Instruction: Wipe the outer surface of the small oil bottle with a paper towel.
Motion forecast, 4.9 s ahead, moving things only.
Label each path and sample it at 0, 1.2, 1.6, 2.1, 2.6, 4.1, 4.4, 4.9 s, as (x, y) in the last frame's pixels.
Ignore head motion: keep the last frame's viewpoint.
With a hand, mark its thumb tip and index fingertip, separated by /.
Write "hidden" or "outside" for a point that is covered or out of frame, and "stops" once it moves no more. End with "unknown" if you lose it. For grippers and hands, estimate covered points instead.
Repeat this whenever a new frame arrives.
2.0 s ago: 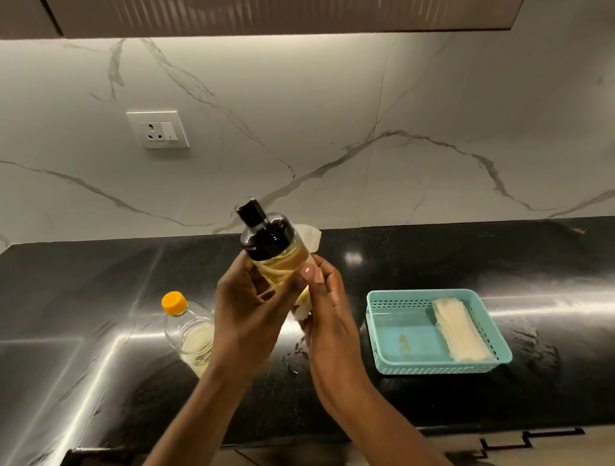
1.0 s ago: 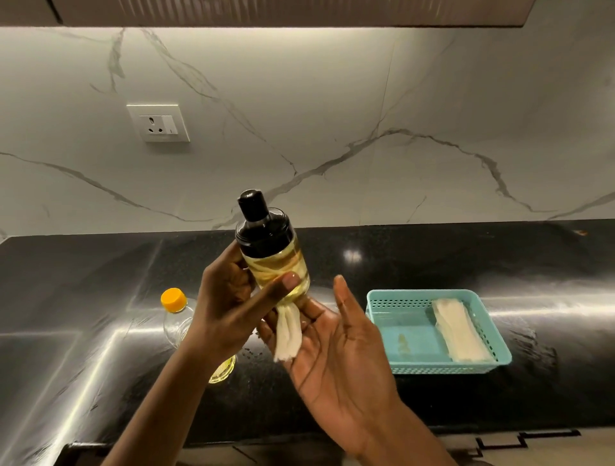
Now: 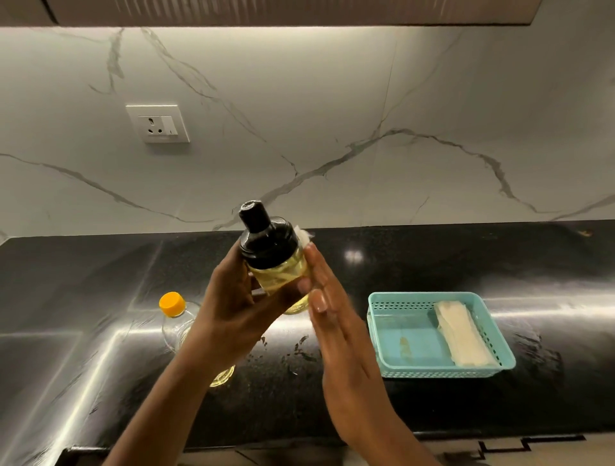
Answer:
small oil bottle with black cap: (276, 261) (292, 285) (285, 285) (287, 286) (295, 282) (307, 293) (299, 281) (296, 287)
white paper towel: (303, 237) (298, 232) (256, 252) (317, 333) (319, 344) (320, 354) (318, 343) (320, 252)
left hand: (306, 283)/(289, 236) (314, 308)/(307, 260) (311, 316)/(302, 258) (306, 314)/(299, 267) (308, 307)/(303, 257) (294, 288)/(292, 232) (329, 311)/(312, 260) (317, 317)/(309, 268)
right hand: (312, 290)/(311, 241) (325, 273)/(311, 240) (299, 266)/(276, 237) (328, 294)/(313, 269) (335, 301)/(298, 303) (324, 302)/(280, 305) (331, 286)/(292, 288) (350, 253)/(326, 244)

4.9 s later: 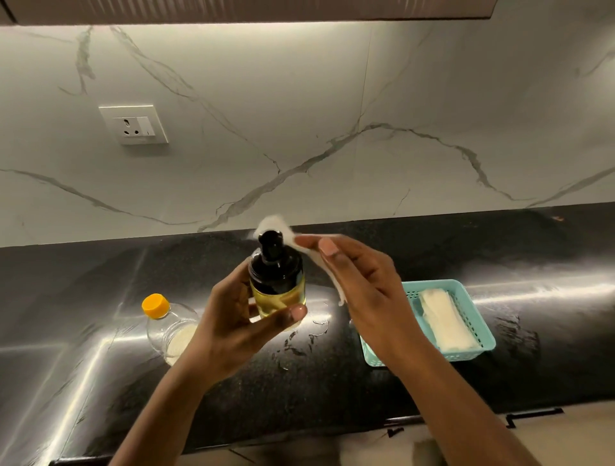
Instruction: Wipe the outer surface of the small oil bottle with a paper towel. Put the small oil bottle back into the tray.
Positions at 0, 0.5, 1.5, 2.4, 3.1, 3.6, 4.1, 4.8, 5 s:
small oil bottle with black cap: (278, 281) (278, 277) (264, 267) (283, 286) (401, 273) (419, 293) (421, 298) (404, 305) (404, 305)
white paper towel: (298, 244) (239, 253) (288, 318) (305, 360) (305, 360) (305, 360) (305, 360) (297, 363) (273, 340)
left hand: (300, 309)/(290, 262) (302, 301)/(290, 249) (281, 292)/(272, 248) (302, 312)/(293, 272) (407, 303)/(394, 266) (419, 317)/(411, 285) (304, 272)/(292, 255) (171, 307)/(159, 292) (170, 303)/(169, 307)
right hand: (328, 244)/(304, 237) (308, 235)/(274, 246) (296, 316)/(290, 300) (277, 300)/(275, 251) (387, 295)/(395, 263) (410, 310)/(416, 291) (410, 319)/(420, 290) (315, 371)/(297, 364) (282, 340)/(268, 330)

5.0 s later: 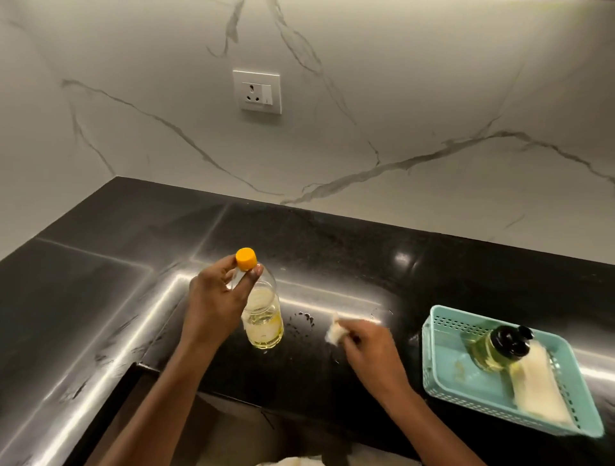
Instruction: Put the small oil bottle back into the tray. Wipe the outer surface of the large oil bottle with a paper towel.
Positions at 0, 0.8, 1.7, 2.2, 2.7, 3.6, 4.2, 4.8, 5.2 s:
large oil bottle with yellow cap: (258, 305) (326, 288) (272, 264) (269, 269) (271, 268) (282, 266) (279, 269) (270, 281) (297, 296)
white paper towel: (336, 331) (279, 227) (287, 269) (327, 283) (342, 307) hidden hidden (322, 288) (312, 253)
left hand: (260, 267)/(258, 271) (267, 241)/(273, 231) (222, 228)/(228, 224) (205, 232)/(211, 230) (208, 230)/(215, 229) (230, 224)/(236, 214) (237, 216)/(248, 215) (213, 214)/(231, 210) (260, 237)/(276, 223)
right hand: (346, 336)/(334, 321) (282, 285)/(276, 237) (296, 321)/(294, 267) (328, 320)/(330, 278) (348, 304)/(348, 282) (342, 288)/(322, 289) (302, 294)/(315, 256) (320, 284)/(312, 308) (312, 258)/(312, 255)

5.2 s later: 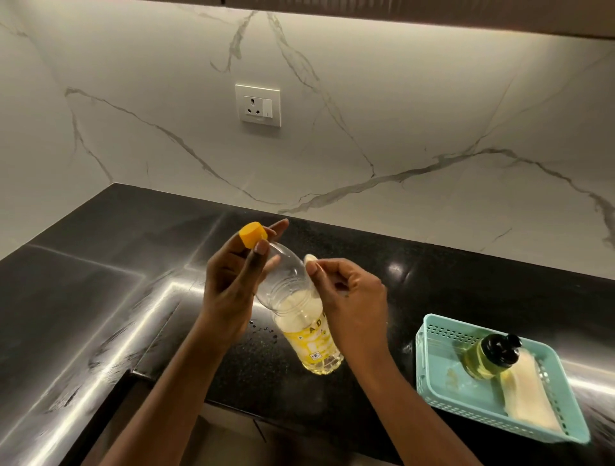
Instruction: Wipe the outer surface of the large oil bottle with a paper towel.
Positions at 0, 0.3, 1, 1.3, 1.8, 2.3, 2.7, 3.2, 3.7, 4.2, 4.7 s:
large oil bottle with yellow cap: (295, 303) (276, 300) (300, 315) (311, 324) (280, 283) (283, 281) (279, 266) (270, 266) (277, 268) (292, 284) (300, 310)
white paper towel: (310, 260) (277, 238) (291, 284) (297, 301) (301, 271) (305, 256) (325, 354) (314, 342) (321, 344) (324, 264) (333, 294)
left hand: (261, 244)/(277, 231) (259, 245)/(277, 232) (273, 231)/(296, 214) (253, 233)/(276, 227) (228, 227)/(245, 223) (231, 231)/(250, 224) (211, 216)/(226, 220) (208, 208)/(224, 205) (209, 208)/(227, 203) (253, 236)/(263, 234) (257, 239)/(272, 232)
right hand: (311, 265)/(311, 262) (282, 289)/(282, 243) (282, 265)/(271, 249) (302, 321)/(288, 296) (280, 332)/(299, 278) (264, 318)/(303, 252) (315, 321)/(312, 323) (328, 312)/(320, 306) (326, 322)/(323, 299) (268, 326)/(311, 254) (334, 279)/(317, 275)

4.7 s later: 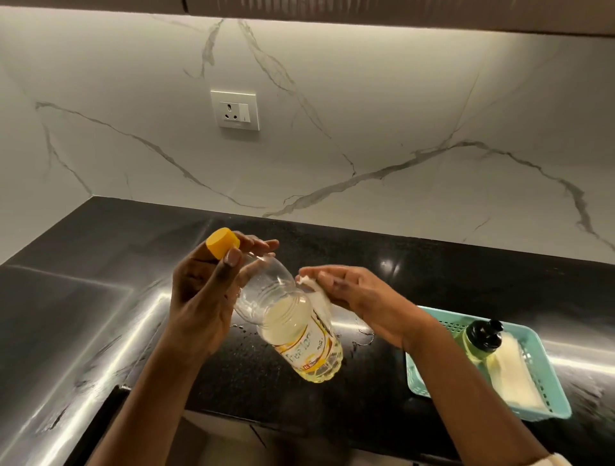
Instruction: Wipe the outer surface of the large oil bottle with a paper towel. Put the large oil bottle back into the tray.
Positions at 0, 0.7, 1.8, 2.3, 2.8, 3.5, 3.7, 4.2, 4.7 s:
large oil bottle with yellow cap: (281, 310) (252, 289) (248, 287) (244, 289) (236, 295) (423, 284) (462, 302) (451, 318) (447, 320)
white paper towel: (314, 292) (298, 276) hidden (305, 358) (303, 366) (325, 362) stops
left hand: (233, 243)/(250, 235) (198, 230)/(214, 226) (166, 229)/(183, 224) (178, 235)/(190, 226) (208, 238)/(214, 226) (467, 245)/(460, 229) (512, 270)/(505, 257) (495, 291)/(486, 281) (327, 340)/(327, 310)
right hand: (315, 278)/(300, 275) (263, 337)/(284, 270) (307, 321)/(306, 304) (308, 337)/(315, 334) (311, 364)/(307, 349) (420, 344)/(435, 314) (455, 353)/(463, 332) (448, 357)/(445, 347) (366, 369)/(368, 346)

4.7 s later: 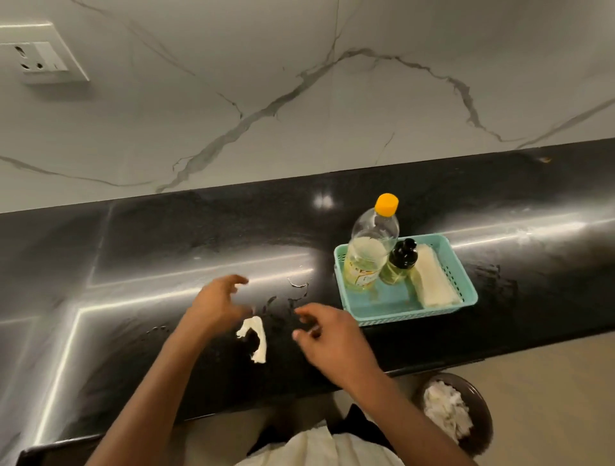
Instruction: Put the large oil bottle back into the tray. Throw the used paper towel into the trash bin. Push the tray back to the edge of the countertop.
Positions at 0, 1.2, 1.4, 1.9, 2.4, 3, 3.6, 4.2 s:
small oil bottle with black cap: (400, 261) (400, 261) (400, 261) (400, 261) (400, 261) (400, 261) (406, 181) (393, 158)
large oil bottle with yellow cap: (370, 245) (370, 245) (370, 245) (370, 245) (370, 245) (370, 245) (377, 161) (367, 143)
white paper towel: (256, 336) (584, 444) (585, 439) hidden hidden hidden hidden hidden
teal plastic tray: (404, 280) (404, 280) (404, 280) (404, 280) (404, 280) (401, 283) (406, 199) (392, 172)
stack of folded paper towels: (431, 278) (431, 278) (431, 278) (431, 278) (431, 278) (431, 278) (436, 193) (415, 167)
left hand: (254, 312)/(249, 280) (556, 442)/(566, 438) (564, 441)/(572, 431) (523, 413)/(527, 401) (481, 373)/(481, 378) (349, 304)/(354, 305) (355, 215)/(356, 219) (350, 187)/(352, 188)
right hand: (295, 331)/(295, 306) (586, 456)/(585, 448) (592, 455)/(584, 443) outside/(582, 444) (552, 383)/(551, 378) (465, 297)/(460, 299) (461, 209)/(458, 212) (435, 181)/(435, 181)

